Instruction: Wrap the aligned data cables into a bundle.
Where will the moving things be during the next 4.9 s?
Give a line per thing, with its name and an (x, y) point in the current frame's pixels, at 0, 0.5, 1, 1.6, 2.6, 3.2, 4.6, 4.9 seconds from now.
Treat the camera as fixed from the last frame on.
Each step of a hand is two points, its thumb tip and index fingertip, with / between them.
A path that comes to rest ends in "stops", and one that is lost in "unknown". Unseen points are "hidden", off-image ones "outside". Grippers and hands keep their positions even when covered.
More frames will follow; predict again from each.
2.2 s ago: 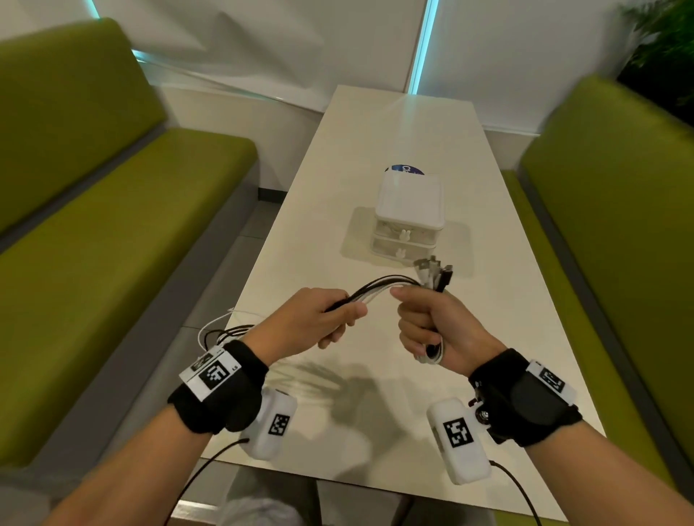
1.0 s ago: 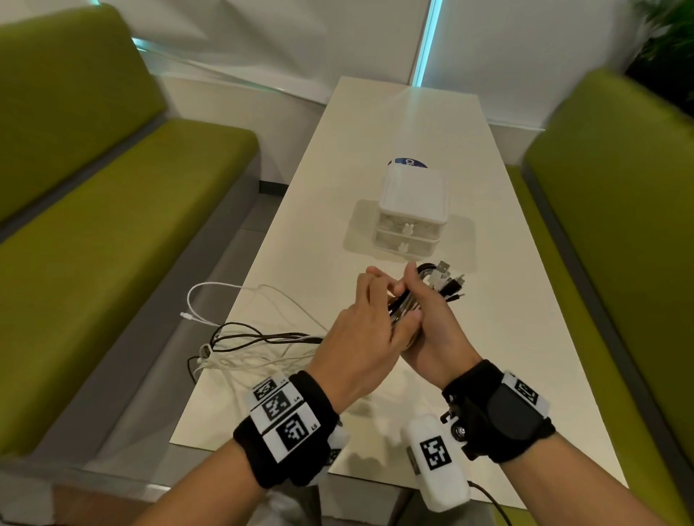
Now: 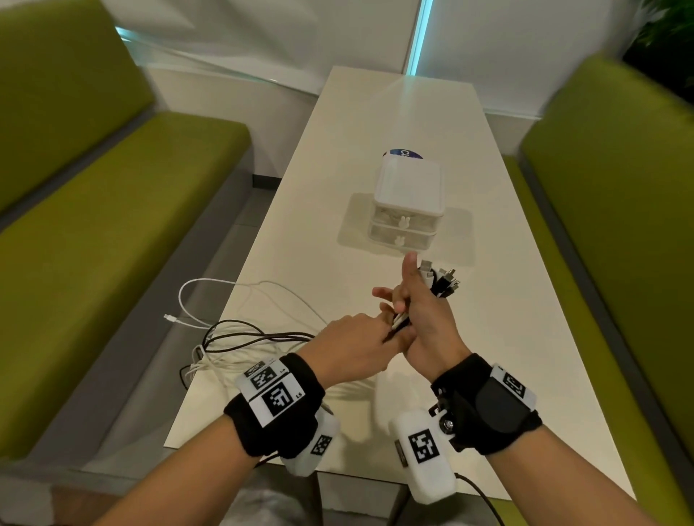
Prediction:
bundle of black and white data cables: (401, 320) (410, 315) (396, 336) (395, 331) (378, 355) (404, 361) (369, 277) (372, 277)
left hand: (417, 332)/(395, 336) (406, 325)/(384, 345) (415, 350)/(387, 339) (360, 354)/(317, 347) (363, 330)/(353, 339) (372, 352)/(337, 334) (390, 336)/(390, 348) (397, 334)/(385, 346)
right hand: (410, 254)/(407, 304) (405, 256)/(407, 286) (416, 255)/(430, 302) (426, 242)/(428, 286) (339, 321)/(344, 327) (350, 320)/(369, 347) (351, 283)/(355, 297) (354, 280)/(360, 296)

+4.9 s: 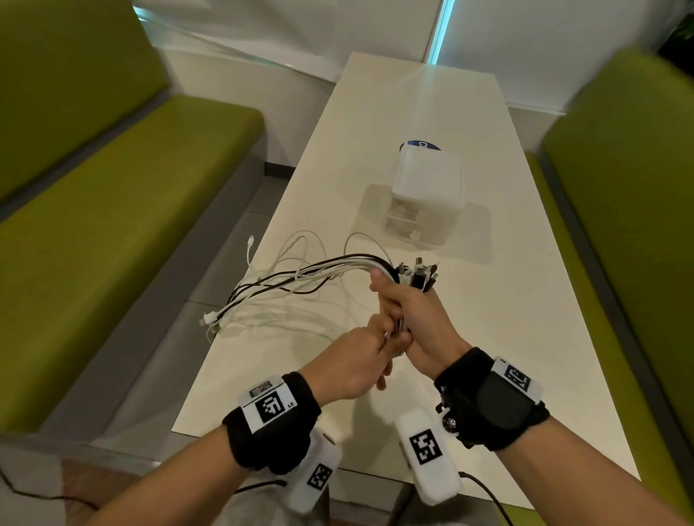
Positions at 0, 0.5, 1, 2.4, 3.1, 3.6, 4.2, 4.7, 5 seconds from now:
bundle of black and white data cables: (388, 271) (382, 269) (386, 278) (413, 275) (419, 287) (419, 289) (420, 286) (416, 281) (412, 285)
left hand: (412, 331)/(398, 342) (410, 344)/(389, 341) (349, 291)/(353, 267) (280, 278)/(240, 292) (212, 259)/(195, 287) (396, 308)/(395, 284) (372, 303)/(332, 303) (323, 290)/(288, 310) (290, 267)/(273, 273)
right hand: (370, 273)/(375, 290) (363, 276)/(368, 292) (361, 290)/(378, 297) (416, 286)/(429, 291) (414, 302)/(444, 318) (402, 298)/(424, 316) (395, 297)/(418, 302) (400, 292)/(434, 304) (388, 296)/(422, 306)

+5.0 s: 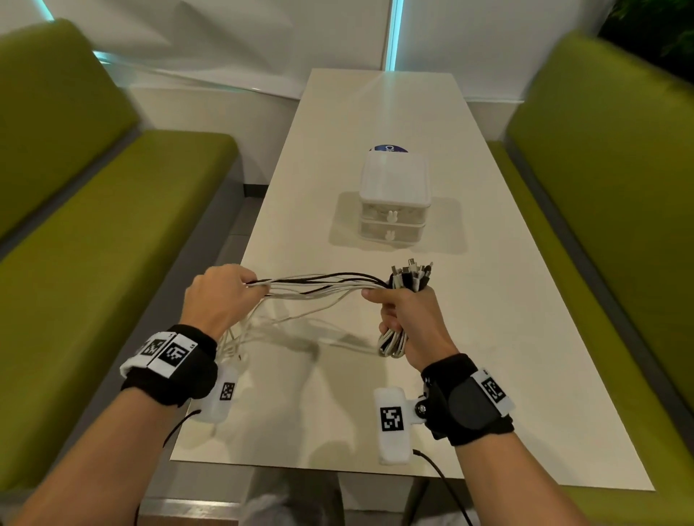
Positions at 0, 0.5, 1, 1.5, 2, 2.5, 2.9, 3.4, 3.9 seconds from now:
bundle of black and white data cables: (388, 283) (382, 272) (367, 274) (368, 279) (370, 281) (370, 280) (378, 277) (400, 269) (369, 314)
left hand: (270, 282)/(255, 290) (259, 296)/(229, 275) (214, 271)/(230, 263) (221, 292)/(222, 274) (204, 309)/(185, 265) (222, 282)/(216, 254) (352, 300)/(357, 240) (360, 271)/(338, 299) (348, 256)/(368, 300)
right hand: (365, 297)/(397, 301) (369, 286)/(393, 290) (362, 289)/(382, 285) (362, 295)/(385, 293) (366, 296)/(384, 295) (366, 295)/(385, 295) (361, 294)/(380, 293) (369, 275)/(379, 280) (341, 261)/(335, 278)

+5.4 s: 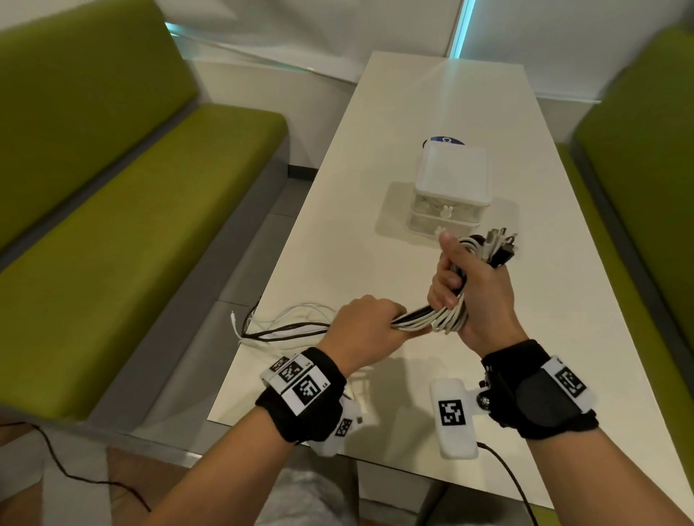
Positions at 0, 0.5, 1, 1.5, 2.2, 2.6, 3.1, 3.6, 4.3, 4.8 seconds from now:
bundle of black and white data cables: (450, 309) (470, 301) (435, 271) (401, 307) (388, 322) (395, 317) (404, 313) (440, 259) (442, 267) (456, 276)
left hand: (434, 324)/(394, 336) (400, 326)/(374, 327) (396, 320)/(388, 331) (386, 323)/(370, 330) (374, 346)/(366, 324) (386, 322)/(364, 326) (387, 317)/(373, 318) (396, 299)/(369, 302) (332, 285)/(340, 285) (278, 230)/(280, 237)
right hand: (445, 233)/(456, 267) (451, 223)/(473, 249) (401, 268)/(414, 288) (367, 338)/(379, 315) (375, 348)/(372, 333) (388, 328)/(402, 332) (388, 330)/(391, 337) (421, 264)/(435, 276) (438, 264)/(451, 277) (449, 276)/(464, 286)

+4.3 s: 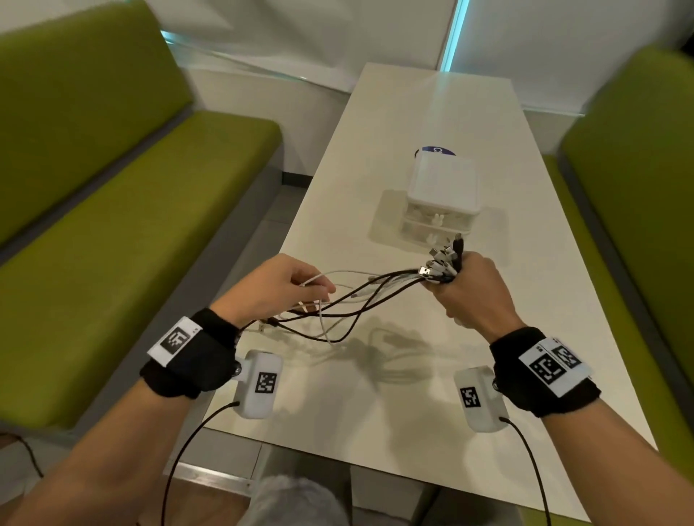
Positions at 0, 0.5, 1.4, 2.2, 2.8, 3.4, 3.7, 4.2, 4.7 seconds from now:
bundle of black and white data cables: (434, 273) (446, 282) (457, 269) (417, 308) (409, 307) (418, 311) (441, 303) (407, 292) (404, 319)
left hand: (327, 291)/(334, 290) (273, 237)/(276, 243) (418, 289)/(404, 303) (398, 249)/(423, 282) (385, 259)/(423, 265) (426, 336)/(418, 325) (378, 343)/(344, 349) (377, 339)/(348, 345) (381, 311)/(377, 324)
right hand: (429, 270)/(442, 283) (440, 282)/(455, 292) (433, 282)/(445, 283) (401, 264)/(387, 265) (398, 264)/(381, 265) (404, 261)/(411, 282) (420, 250)/(431, 272) (374, 289)/(399, 304) (369, 317)/(374, 316)

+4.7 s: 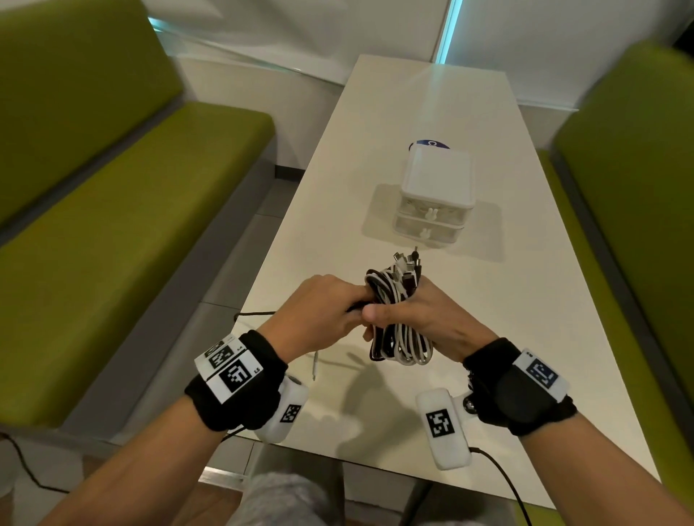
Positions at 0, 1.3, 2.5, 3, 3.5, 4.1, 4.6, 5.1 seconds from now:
bundle of black and white data cables: (397, 314) (390, 294) (395, 305) (403, 310) (415, 305) (410, 321) (413, 317) (431, 310)
left hand: (374, 306)/(370, 320) (374, 306)/(361, 309) (371, 256)/(404, 263) (368, 255)/(394, 248) (335, 274)/(377, 296) (355, 247)/(346, 235) (387, 271)/(375, 242) (368, 289)/(364, 274)
right hand: (361, 313)/(366, 313) (391, 312)/(388, 309) (371, 290)/(369, 281) (382, 303)/(376, 290) (398, 298)/(395, 249) (384, 312)/(385, 309) (385, 306)/(376, 295) (404, 291)/(414, 296)

